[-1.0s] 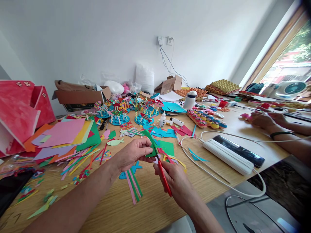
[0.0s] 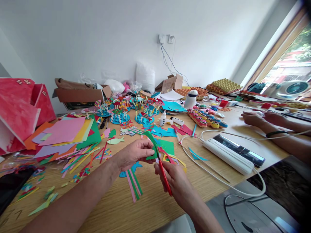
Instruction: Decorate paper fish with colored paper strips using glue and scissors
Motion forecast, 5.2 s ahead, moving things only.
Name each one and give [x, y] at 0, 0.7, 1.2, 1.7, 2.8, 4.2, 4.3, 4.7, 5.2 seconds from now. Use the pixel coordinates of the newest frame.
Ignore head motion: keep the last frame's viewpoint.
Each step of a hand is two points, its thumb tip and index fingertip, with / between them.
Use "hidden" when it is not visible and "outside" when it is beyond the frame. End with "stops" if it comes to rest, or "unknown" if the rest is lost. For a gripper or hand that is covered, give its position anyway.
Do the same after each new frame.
green paper piece: [153, 150] [154, 151] [154, 154] [154, 154] [153, 156] [154, 158] [154, 158] stops
left hand: [157, 153]/[154, 153] [158, 150]/[155, 153] [160, 153]/[159, 155] [159, 153]/[159, 155] [155, 146]/[154, 148] [159, 152]/[160, 153] [159, 153]/[160, 153] [159, 154]/[159, 155] [160, 157]/[162, 157]
right hand: [155, 163]/[156, 177] [158, 166]/[163, 177] stops

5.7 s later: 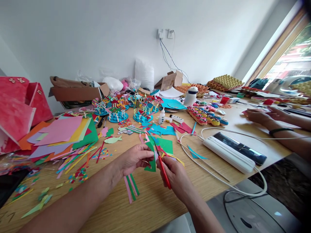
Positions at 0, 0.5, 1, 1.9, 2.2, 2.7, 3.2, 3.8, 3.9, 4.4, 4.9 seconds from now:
red-handled scissors: [163, 168] [181, 162] [183, 162] [186, 163] stops
green paper piece: [151, 159] [156, 155] stops
thin green paper strip: [152, 138] hidden hidden [151, 155] [138, 154] [131, 155] [128, 157] [129, 163] [128, 165] [124, 171] [122, 174]
left hand: [156, 154]/[156, 155] [156, 146]/[158, 150] [155, 134]/[155, 136] [148, 151]/[148, 152] [128, 143]/[132, 144] [134, 149]/[131, 154] [129, 148]/[126, 152] [131, 154]/[127, 158] [130, 156]/[126, 159] [125, 162]/[122, 163] [122, 165]/[121, 167]
right hand: [158, 159]/[160, 172] [180, 159]/[184, 165] [184, 161]/[188, 165] [148, 157]/[148, 166] [140, 162]/[138, 172] [131, 161]/[128, 171] [141, 163]/[139, 159] [133, 171]/[128, 171] [132, 172]/[128, 172] [129, 181]/[125, 184] [127, 185]/[125, 192]

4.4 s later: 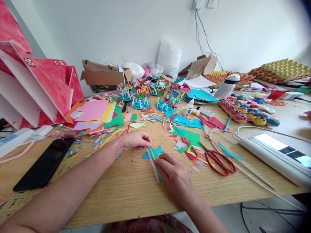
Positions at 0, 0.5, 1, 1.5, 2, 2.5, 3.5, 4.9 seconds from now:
thin green paper strip: [152, 154] [149, 157] [149, 157] [148, 157] [148, 157] [148, 157] [149, 158] [150, 165]
left hand: [154, 146]/[150, 147] [149, 149]/[147, 150] [147, 149]/[146, 151] [147, 149]/[145, 151] [146, 149]/[145, 151] [146, 149]/[145, 151] [146, 149]/[146, 150] [141, 148]/[148, 152]
right hand: [158, 164]/[153, 166] [155, 168]/[153, 173] [155, 169]/[154, 175] [155, 170]/[154, 175] [155, 170]/[154, 175] [156, 169]/[154, 174] [151, 172]/[153, 178] [154, 159]/[149, 162]

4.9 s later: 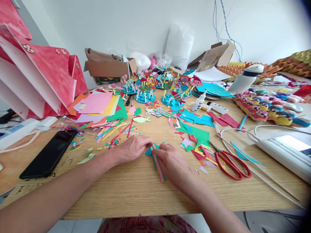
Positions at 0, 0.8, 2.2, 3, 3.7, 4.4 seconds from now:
left hand: [145, 144]/[152, 148] [148, 146]/[152, 150] [145, 152]/[153, 155] [144, 152]/[153, 154] [144, 152]/[150, 156] [143, 153]/[150, 156]
right hand: [158, 157]/[153, 159] [159, 159]/[153, 159] [151, 166]/[149, 155] [156, 162]/[153, 156] [152, 144]/[148, 145] [151, 144]/[148, 144]

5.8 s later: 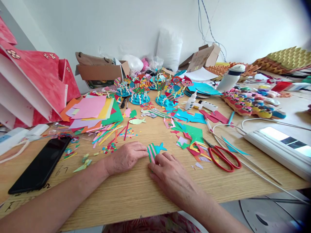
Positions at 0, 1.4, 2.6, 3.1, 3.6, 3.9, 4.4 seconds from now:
right hand: [153, 171]/[152, 172] [157, 165]/[152, 164] [154, 164]/[150, 164] [155, 164]/[152, 165] [154, 164]/[151, 166] [154, 162]/[151, 164] [154, 162]/[150, 163]

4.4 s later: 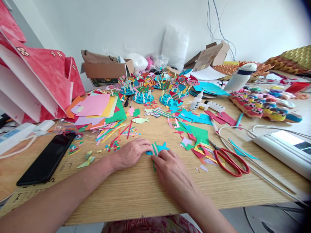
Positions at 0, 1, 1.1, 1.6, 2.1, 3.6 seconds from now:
right hand: [156, 162]/[152, 163] [158, 168]/[155, 171] [158, 169]/[156, 174] [157, 165]/[153, 167] [158, 166]/[153, 167] [159, 169]/[154, 171]

